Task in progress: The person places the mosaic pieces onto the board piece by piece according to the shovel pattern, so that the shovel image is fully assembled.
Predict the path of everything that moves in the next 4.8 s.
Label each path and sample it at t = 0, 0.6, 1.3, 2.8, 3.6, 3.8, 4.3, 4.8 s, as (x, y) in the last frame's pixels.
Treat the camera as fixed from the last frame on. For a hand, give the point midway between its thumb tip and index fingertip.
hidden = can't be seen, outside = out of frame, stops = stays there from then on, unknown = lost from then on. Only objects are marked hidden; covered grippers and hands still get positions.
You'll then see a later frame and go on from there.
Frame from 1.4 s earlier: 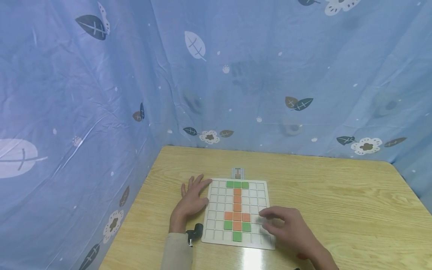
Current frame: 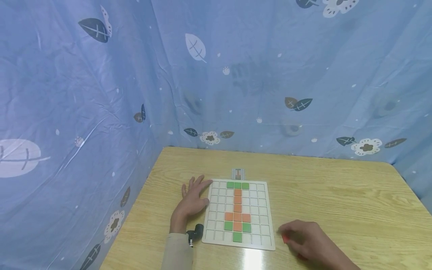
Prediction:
red quarter-circle mosaic piece: (286, 239) (284, 236) (275, 229) (244, 237) stops
right hand: (285, 240) (282, 239) (273, 233) (244, 243) (244, 242) (245, 241) (255, 239) (283, 242)

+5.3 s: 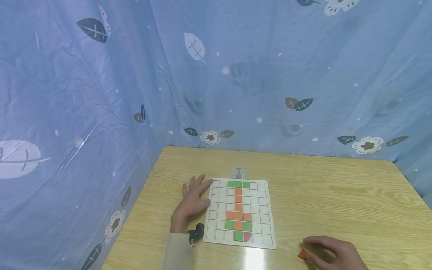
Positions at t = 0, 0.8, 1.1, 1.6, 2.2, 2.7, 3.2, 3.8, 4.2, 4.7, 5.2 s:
red quarter-circle mosaic piece: (303, 254) (302, 255) (299, 254) (296, 248) (293, 243) (269, 231) (246, 233) (231, 236) (229, 237) hidden hidden
right hand: (306, 251) (303, 255) (300, 255) (296, 250) (294, 246) (272, 235) (247, 236) (231, 241) stops

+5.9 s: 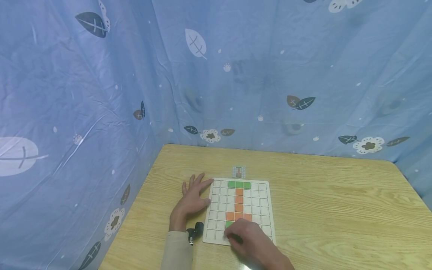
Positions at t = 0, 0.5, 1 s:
right hand: (229, 242) (229, 242) (255, 226)

